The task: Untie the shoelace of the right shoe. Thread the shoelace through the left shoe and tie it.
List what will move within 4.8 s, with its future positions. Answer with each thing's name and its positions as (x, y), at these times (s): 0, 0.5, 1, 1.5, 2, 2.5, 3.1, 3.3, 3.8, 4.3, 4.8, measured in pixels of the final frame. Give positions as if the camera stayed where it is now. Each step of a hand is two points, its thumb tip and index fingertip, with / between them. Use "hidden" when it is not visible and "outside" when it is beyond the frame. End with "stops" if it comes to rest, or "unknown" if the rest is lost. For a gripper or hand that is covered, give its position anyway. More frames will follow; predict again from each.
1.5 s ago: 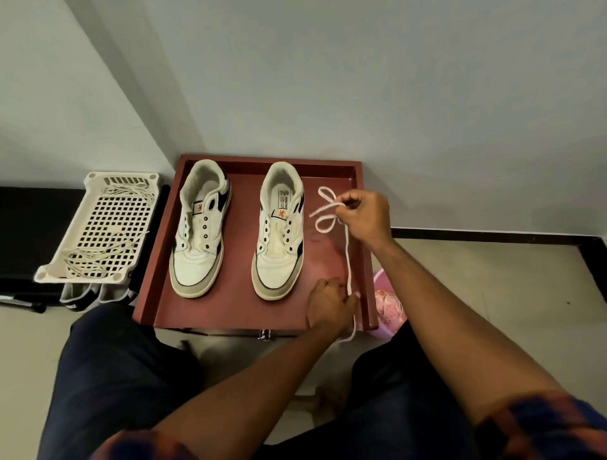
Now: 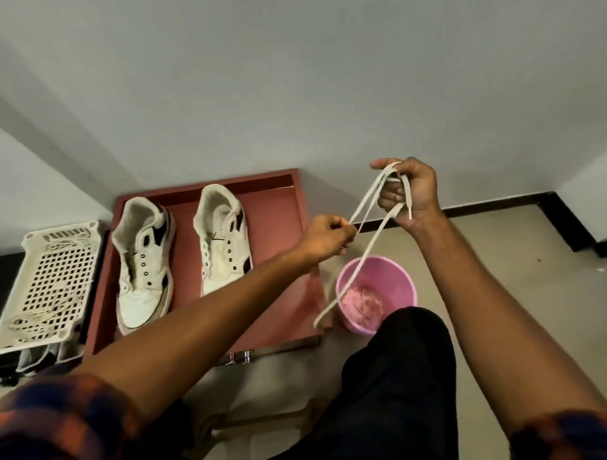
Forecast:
white sneaker: (143, 266) (143, 266) (143, 266) (143, 266) (147, 256) (166, 255) (208, 252) (200, 257) stops
white sneaker: (223, 242) (223, 242) (223, 242) (223, 242) (225, 241) (286, 228) (279, 224) stops
white shoelace: (381, 194) (394, 288) (370, 297) (367, 302) hidden hidden hidden hidden hidden hidden hidden
white shoelace: (40, 316) (40, 316) (40, 316) (40, 316) (40, 316) (40, 316) (40, 316) (40, 316) (40, 316) (36, 325) (35, 296)
left hand: (350, 230)/(353, 235) (380, 267)/(372, 260) (363, 276)/(354, 273) (347, 233)/(352, 229) (159, 278)/(113, 255) (185, 296)/(131, 265) (228, 282)/(189, 261) (185, 283)/(174, 274) (22, 342)/(12, 350) (17, 348)/(8, 352) (12, 308)/(4, 275)
right hand: (391, 172)/(372, 168) (393, 263)/(391, 273) (376, 278)/(366, 276) (362, 242)/(357, 245) (188, 279)/(234, 227) (257, 263)/(294, 218) (216, 276)/(220, 279) (175, 276)/(178, 277) (30, 324)/(31, 301) (32, 316)/(41, 316) (46, 289)/(39, 290)

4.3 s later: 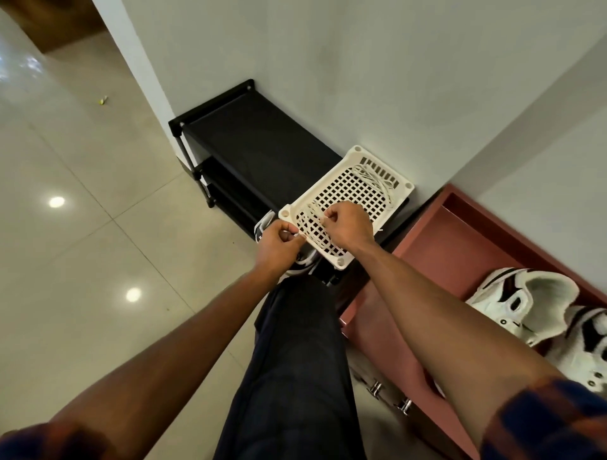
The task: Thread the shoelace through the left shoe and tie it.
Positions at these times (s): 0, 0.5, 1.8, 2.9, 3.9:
white shoelace: (315, 226) (420, 257) (459, 349) (478, 358) (436, 320)
left hand: (304, 238)/(298, 234) (424, 267)/(430, 226) (454, 328)/(465, 339) (504, 358)/(500, 337) (521, 385)/(506, 375)
right hand: (321, 218)/(323, 223) (423, 256)/(423, 255) (509, 355)/(503, 351) (506, 337)/(497, 334) (524, 361)/(529, 389)

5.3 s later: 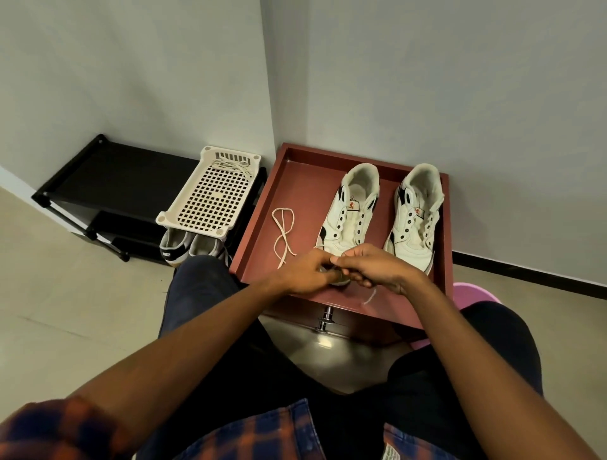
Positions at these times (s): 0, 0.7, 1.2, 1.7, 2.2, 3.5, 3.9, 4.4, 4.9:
left hand: (339, 275)/(338, 278) (340, 267)/(343, 257) (339, 248)/(344, 251) (342, 251)/(341, 252) (349, 247)/(345, 240) (342, 243)/(356, 238) (344, 241)/(353, 237) (348, 240)/(347, 241) (323, 228)/(326, 229)
right hand: (330, 260)/(347, 274) (355, 261)/(353, 255) (349, 253)/(345, 241) (348, 255)/(344, 249) (370, 252)/(368, 256) (360, 243)/(359, 247) (358, 242)/(360, 246) (356, 235)/(360, 243) (352, 231)/(367, 241)

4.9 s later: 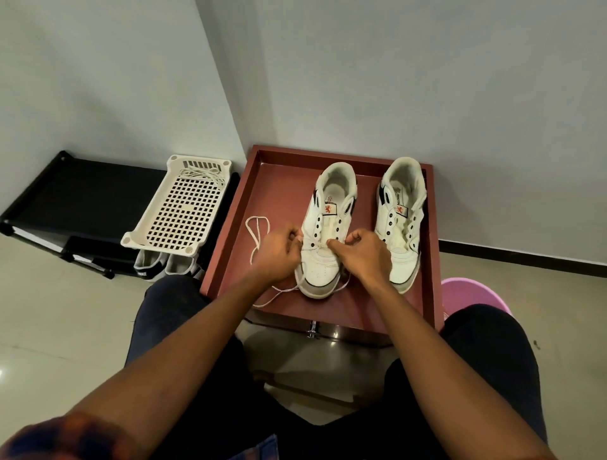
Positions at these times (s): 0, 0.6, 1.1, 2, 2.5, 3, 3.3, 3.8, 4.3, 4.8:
white shoelace: (260, 248) (275, 276) (274, 277) (257, 243) (260, 243) (258, 242) stops
left hand: (297, 238)/(300, 239) (284, 225)/(286, 225) (294, 230)/(297, 217) (325, 248)/(306, 230) (321, 240)/(309, 231) (313, 242)/(311, 236) (312, 247)/(310, 239) (303, 247)/(305, 245) stops
right hand: (328, 239)/(346, 247) (295, 239)/(294, 229) (310, 220)/(309, 227) (318, 225)/(324, 232) (331, 236)/(333, 237) (324, 241)/(324, 239) (320, 244)/(318, 242) (317, 244)/(315, 244) stops

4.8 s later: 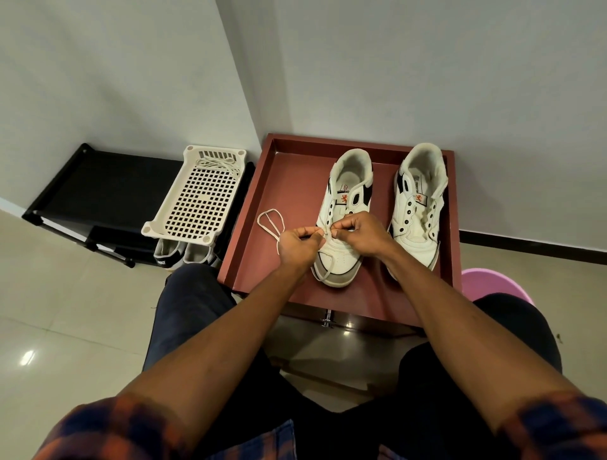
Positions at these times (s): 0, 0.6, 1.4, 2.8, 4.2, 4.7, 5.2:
white shoelace: (273, 228) (272, 229) (301, 244) (270, 226) (272, 225) (296, 254) (288, 250)
left hand: (321, 235)/(322, 234) (319, 240)/(319, 234) (276, 221)/(280, 221) (316, 237)/(315, 230) (320, 245)/(316, 233) (296, 227)/(292, 229) (280, 205)/(270, 208)

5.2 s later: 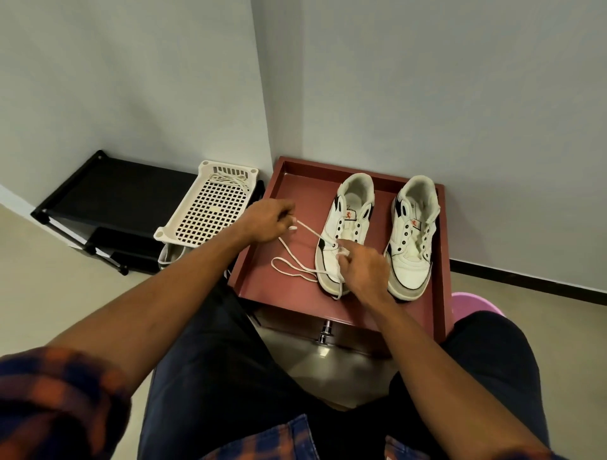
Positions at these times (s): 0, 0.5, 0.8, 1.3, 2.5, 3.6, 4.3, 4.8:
white shoelace: (297, 261) (300, 266) (357, 301) (398, 268) (370, 276) (372, 268) (289, 245) (291, 247)
left hand: (293, 219)/(283, 221) (300, 220)/(296, 225) (302, 216)/(297, 220) (300, 219)/(295, 224) (353, 281)/(333, 259) (307, 243)/(303, 249) (248, 242)/(249, 246) (266, 232)/(260, 241)
right hand: (339, 253)/(338, 239) (337, 287)/(332, 283) (413, 304)/(414, 313) (550, 175)/(547, 159) (384, 281)/(383, 284) (313, 268)/(329, 241) (314, 269)/(331, 240) (356, 262)/(358, 241)

